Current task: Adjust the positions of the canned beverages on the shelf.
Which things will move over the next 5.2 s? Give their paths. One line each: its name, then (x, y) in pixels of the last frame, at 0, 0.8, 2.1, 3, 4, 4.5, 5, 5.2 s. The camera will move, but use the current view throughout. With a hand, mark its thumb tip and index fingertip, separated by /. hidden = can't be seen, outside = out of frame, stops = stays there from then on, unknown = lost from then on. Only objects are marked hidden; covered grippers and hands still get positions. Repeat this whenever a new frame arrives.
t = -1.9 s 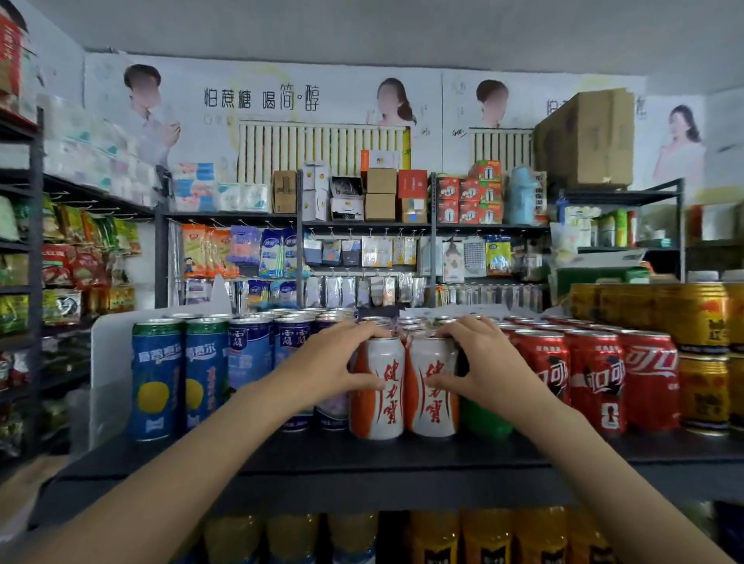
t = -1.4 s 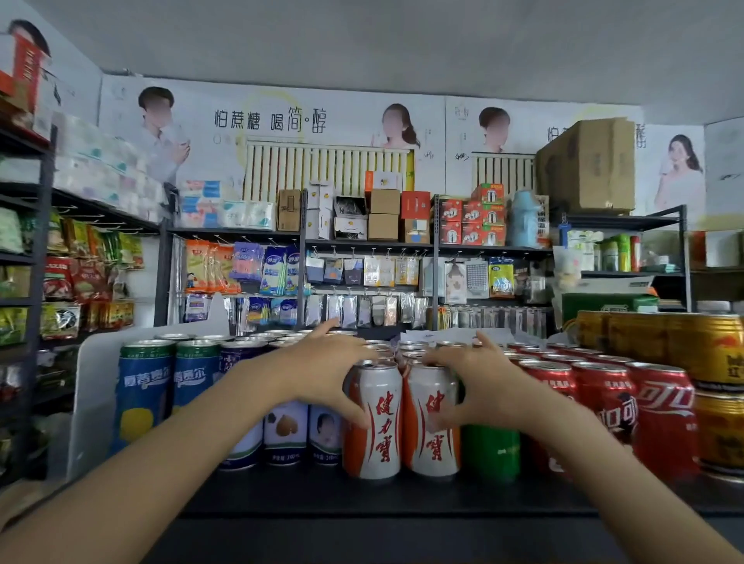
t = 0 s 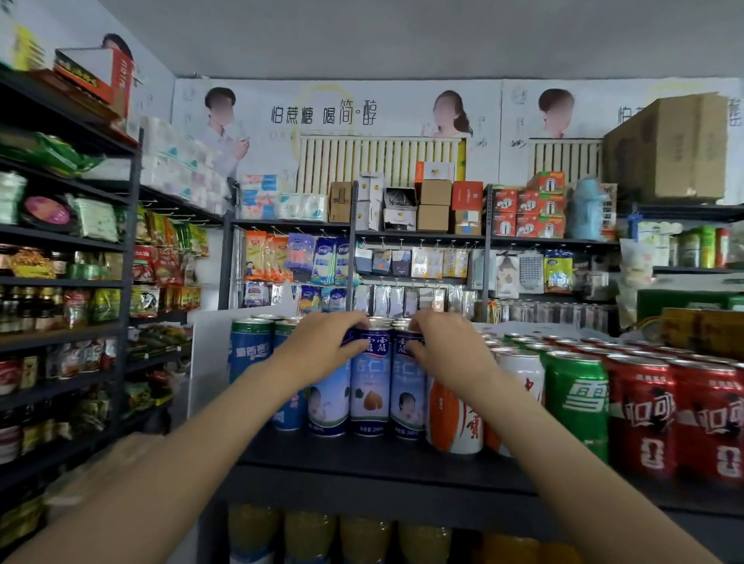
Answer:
left hand: (369, 337)/(372, 320) (395, 329)/(395, 302) (424, 336)/(415, 331) (337, 319)/(338, 323) (346, 323)/(357, 324) (324, 320)/(338, 322) (329, 306)/(338, 312) (277, 302)/(284, 307)
right hand: (408, 334)/(411, 324) (429, 336)/(434, 311) (430, 392)/(461, 343) (407, 387)/(381, 334) (374, 319)/(367, 320) (399, 318)/(399, 319) (391, 301)/(391, 306) (300, 299)/(304, 305)

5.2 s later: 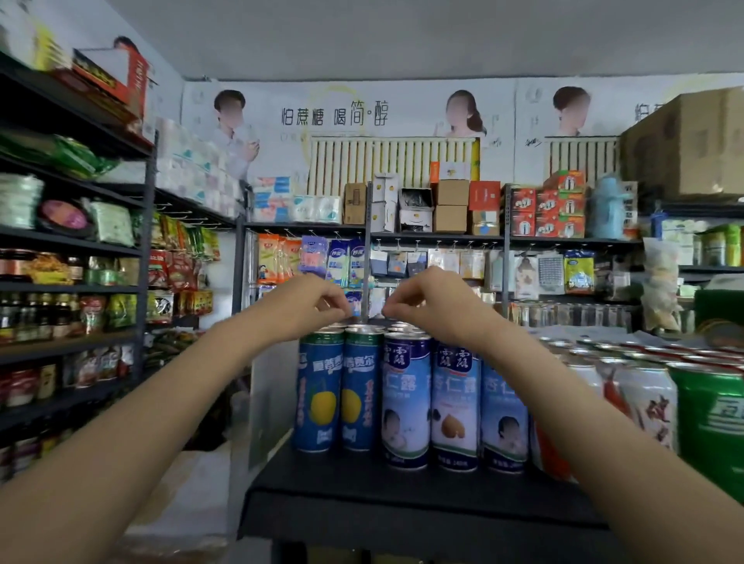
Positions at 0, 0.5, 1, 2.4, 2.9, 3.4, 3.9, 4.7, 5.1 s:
blue and green pear juice can: (317, 391) (303, 396) (296, 398) (305, 399) stops
blue and green pear juice can: (362, 388) (355, 395) (352, 400) stops
left hand: (348, 310)/(354, 314) (321, 335)/(319, 333) (311, 337)/(307, 337) (367, 304)/(373, 305) (396, 322)/(402, 325) (401, 325)/(401, 328) (396, 319)/(411, 320) (440, 328)/(448, 332) (454, 311)/(455, 296)
right hand: (381, 306)/(382, 313) (361, 322)/(357, 333) (353, 334)/(350, 340) (395, 298)/(392, 302) (442, 323)/(437, 322) (437, 321)/(428, 324) (472, 295)/(455, 304) (483, 352)/(468, 341) (473, 316)/(460, 305)

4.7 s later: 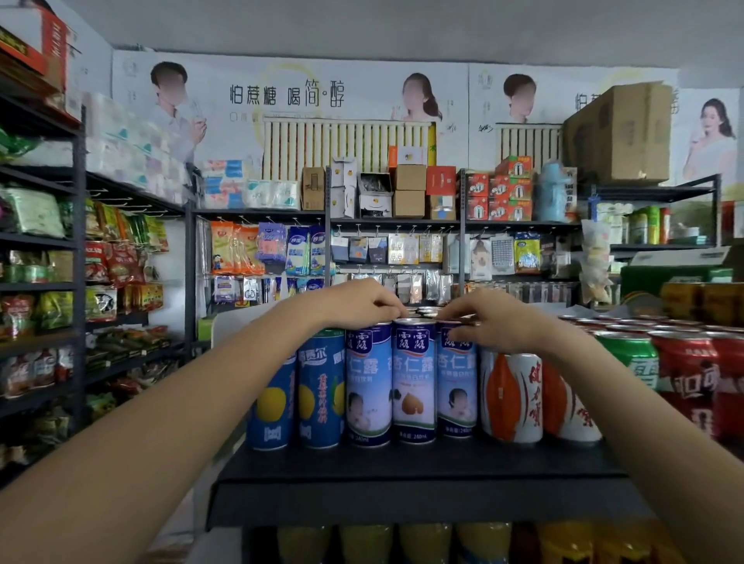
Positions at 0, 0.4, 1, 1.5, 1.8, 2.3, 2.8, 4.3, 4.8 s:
left hand: (402, 312)/(411, 314) (415, 295)/(416, 280) (365, 300)/(373, 304) (362, 298)/(360, 302) (359, 296)/(361, 305) (411, 293)/(416, 298) (435, 330)/(440, 312) (520, 350)/(500, 299) (540, 402)/(517, 333)
right hand: (443, 331)/(429, 322) (433, 298)/(421, 289) (412, 299)/(391, 302) (405, 295)/(402, 304) (403, 297)/(399, 304) (443, 291)/(426, 295) (471, 330)/(450, 308) (587, 383)/(603, 318) (573, 405)/(576, 319)

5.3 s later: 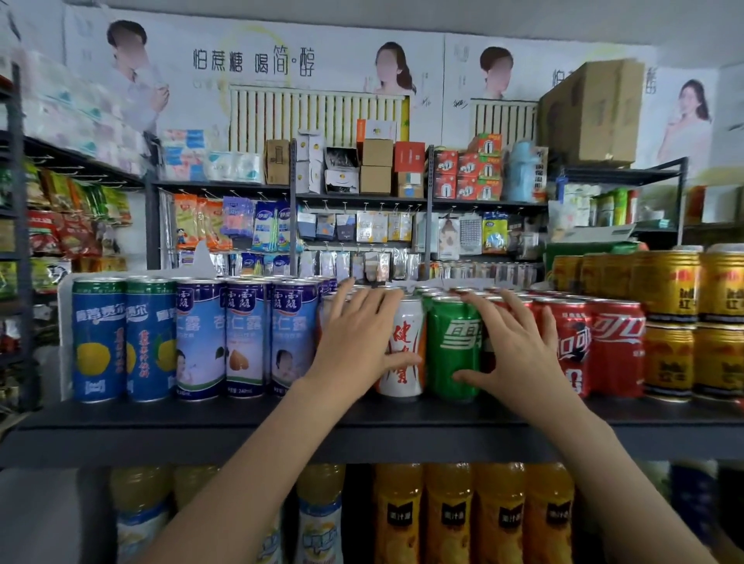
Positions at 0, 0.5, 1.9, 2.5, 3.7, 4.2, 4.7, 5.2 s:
left hand: (431, 350)/(408, 274) (473, 317)/(452, 257) (619, 344)/(585, 275) (609, 342)/(578, 286) (692, 299)/(685, 250) (722, 291)/(706, 247) outside outside
right hand: (447, 366)/(464, 281) (497, 335)/(526, 252) (625, 337)/(618, 286) (611, 334)/(606, 280) outside outside outside outside/(737, 279)

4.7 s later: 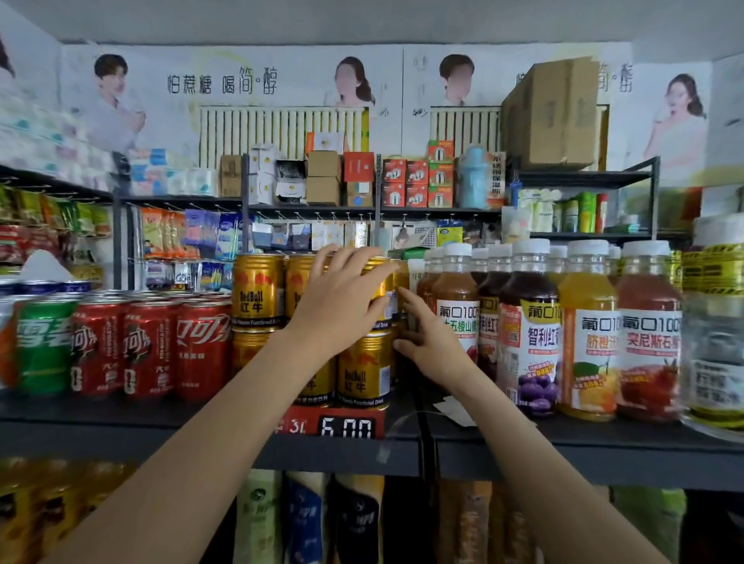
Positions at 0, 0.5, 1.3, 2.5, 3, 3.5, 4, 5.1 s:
left hand: (390, 288)/(399, 252) (392, 288)/(403, 251) (401, 253)/(385, 273) (368, 233)/(370, 246) (284, 297)/(255, 241) (372, 276)/(348, 211) (384, 293)/(366, 252) (345, 330)/(339, 271)
right hand: (393, 342)/(396, 284) (398, 335)/(397, 284) (400, 333)/(394, 280) (364, 350)/(388, 302) (353, 343)/(390, 305) (335, 341)/(374, 314) (379, 323)/(385, 300) (345, 357)/(385, 303)

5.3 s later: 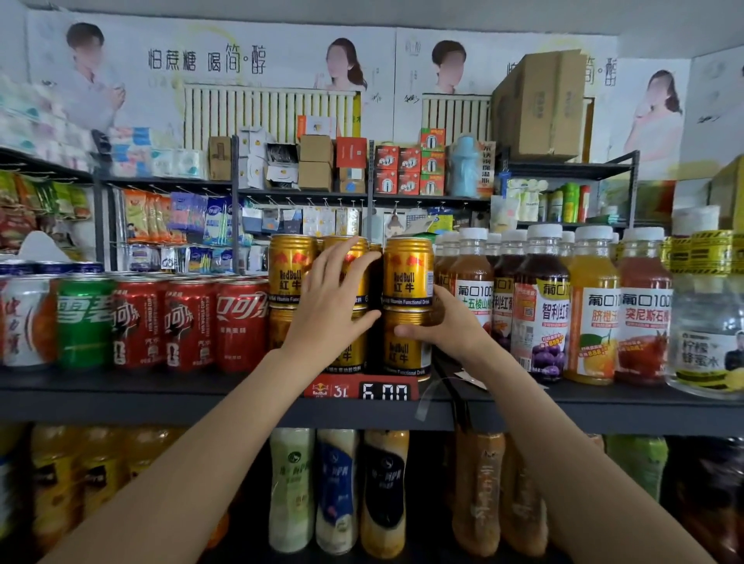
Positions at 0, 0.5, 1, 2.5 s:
gold Red Bull can: (408, 272) (406, 272) (405, 271) (392, 273)
gold Red Bull can: (407, 342) (404, 343) (402, 340) (389, 342)
left hand: (377, 308)/(372, 251) (357, 316)/(337, 262) (304, 300)/(281, 256) (245, 345)/(230, 283)
right hand: (393, 329)/(410, 290) (389, 331)/(414, 297) (394, 311)/(436, 269) (307, 344)/(294, 279)

